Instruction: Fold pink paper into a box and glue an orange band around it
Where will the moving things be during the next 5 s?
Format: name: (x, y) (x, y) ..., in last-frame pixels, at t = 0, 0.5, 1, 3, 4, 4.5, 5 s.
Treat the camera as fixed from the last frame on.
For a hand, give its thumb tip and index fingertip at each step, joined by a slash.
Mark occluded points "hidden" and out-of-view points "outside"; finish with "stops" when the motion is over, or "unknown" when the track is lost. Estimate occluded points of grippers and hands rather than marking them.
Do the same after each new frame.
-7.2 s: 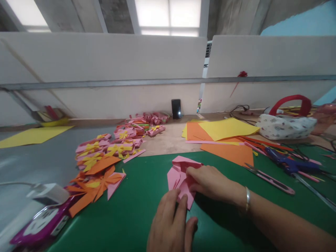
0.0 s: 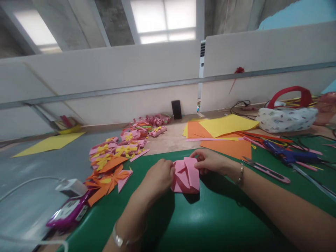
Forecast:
folded pink paper: (186, 176) (179, 151) (184, 162) (189, 168) (190, 179) (192, 185) (192, 183)
left hand: (174, 164)/(174, 174) (181, 157)/(181, 153) unknown
right hand: (195, 168)/(189, 160) (193, 156)/(192, 152) (197, 167)/(191, 165) (199, 175)/(198, 173) (196, 182)/(198, 185) (197, 184)/(191, 185) (198, 181)/(190, 186)

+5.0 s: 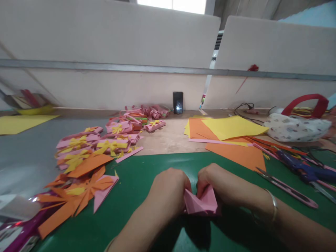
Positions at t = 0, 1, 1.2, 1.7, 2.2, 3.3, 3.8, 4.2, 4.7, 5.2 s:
folded pink paper: (201, 202) (194, 179) (195, 177) (198, 165) (199, 160) (199, 155) (202, 154) (203, 154) (203, 151) (203, 150)
left hand: (182, 204)/(193, 203) (184, 182)/(188, 191) (186, 180)/(192, 185) (185, 182)/(191, 163) (194, 183)/(198, 173) (195, 176)/(203, 177) (198, 184)/(212, 171) (195, 180)/(208, 172) (194, 175)/(208, 168) (194, 174)/(202, 158)
right hand: (208, 199)/(198, 204) (213, 183)/(213, 185) (212, 180)/(211, 183) (209, 174)/(201, 169) (205, 165)/(199, 159) (194, 179)/(194, 185) (197, 178)/(194, 184) (205, 174)/(203, 183) (200, 172)/(197, 178) (206, 175)/(198, 176)

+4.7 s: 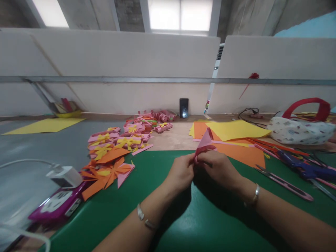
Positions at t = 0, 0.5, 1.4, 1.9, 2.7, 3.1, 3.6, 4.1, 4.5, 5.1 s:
folded pink paper: (204, 146) (204, 144) (206, 144) (205, 143) (205, 142) (202, 142) (202, 154) (195, 167) stops
left hand: (196, 165)/(208, 160) (196, 164)/(203, 152) (199, 164)/(205, 161) (198, 166)/(205, 161) unknown
right hand: (201, 163)/(198, 168) (207, 165)/(199, 165) (200, 160)/(198, 163) (200, 161)/(196, 161) (200, 157)/(198, 158) (218, 135)/(211, 136) (212, 160)/(204, 156) (208, 165)/(202, 159) (210, 160)/(208, 158) (206, 159)/(204, 161)

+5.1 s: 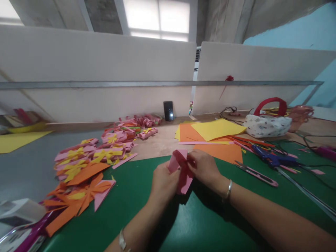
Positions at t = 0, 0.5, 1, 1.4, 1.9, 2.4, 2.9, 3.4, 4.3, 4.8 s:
folded pink paper: (182, 170) (182, 171) (184, 173) (185, 173) (188, 176) (187, 176) (189, 177) (188, 176) (181, 168) (181, 173)
left hand: (187, 165)/(184, 173) (184, 164)/(182, 174) (188, 166)/(185, 177) (185, 165)/(184, 176) (185, 172)/(187, 181) (185, 171)/(187, 180) (189, 172)/(188, 181) (189, 169)/(188, 178) (183, 170)/(181, 163) (173, 174)/(177, 174)
right hand: (190, 163)/(189, 164) (191, 164)/(190, 165) (194, 164)/(190, 165) (195, 164)/(194, 164) (191, 168)/(191, 166) (194, 166)/(194, 167) (194, 169)/(191, 170) (194, 169)/(189, 171) (192, 167)/(188, 169) (191, 169)/(185, 170)

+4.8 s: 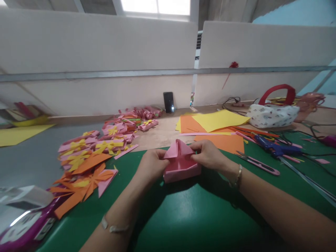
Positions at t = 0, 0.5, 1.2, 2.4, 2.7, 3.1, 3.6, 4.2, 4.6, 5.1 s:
folded pink paper: (181, 162) (180, 164) (182, 166) (187, 179) (188, 182) (184, 190) (192, 178) (189, 172) (190, 167) (190, 168)
left hand: (173, 163)/(177, 164) (171, 164)/(176, 163) (176, 145)/(177, 158) (170, 165)/(182, 152) (180, 165)/(182, 158) (182, 164)/(184, 167) unknown
right hand: (191, 158)/(185, 160) (184, 155)/(189, 164) (184, 157)/(178, 151) (191, 156)/(181, 153) (192, 159)/(182, 158) (189, 171)/(184, 167) (194, 156)/(187, 152) (192, 156)/(182, 153) (191, 156)/(182, 153) (195, 152)/(188, 148)

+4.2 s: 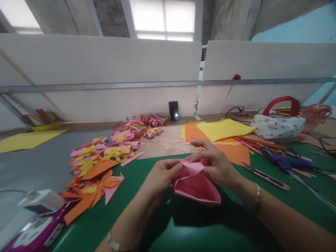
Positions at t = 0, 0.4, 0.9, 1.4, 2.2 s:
folded pink paper: (195, 183) (196, 178) (196, 179) (200, 180) (204, 186)
left hand: (189, 164)/(191, 163) (192, 161)/(195, 159) (190, 160)/(192, 160) (192, 164)/(194, 164) (194, 168)/(199, 169)
right hand: (198, 166)/(188, 163) (196, 166)/(188, 163) (200, 162)/(194, 158) (192, 163)/(190, 150) (202, 164)/(194, 163)

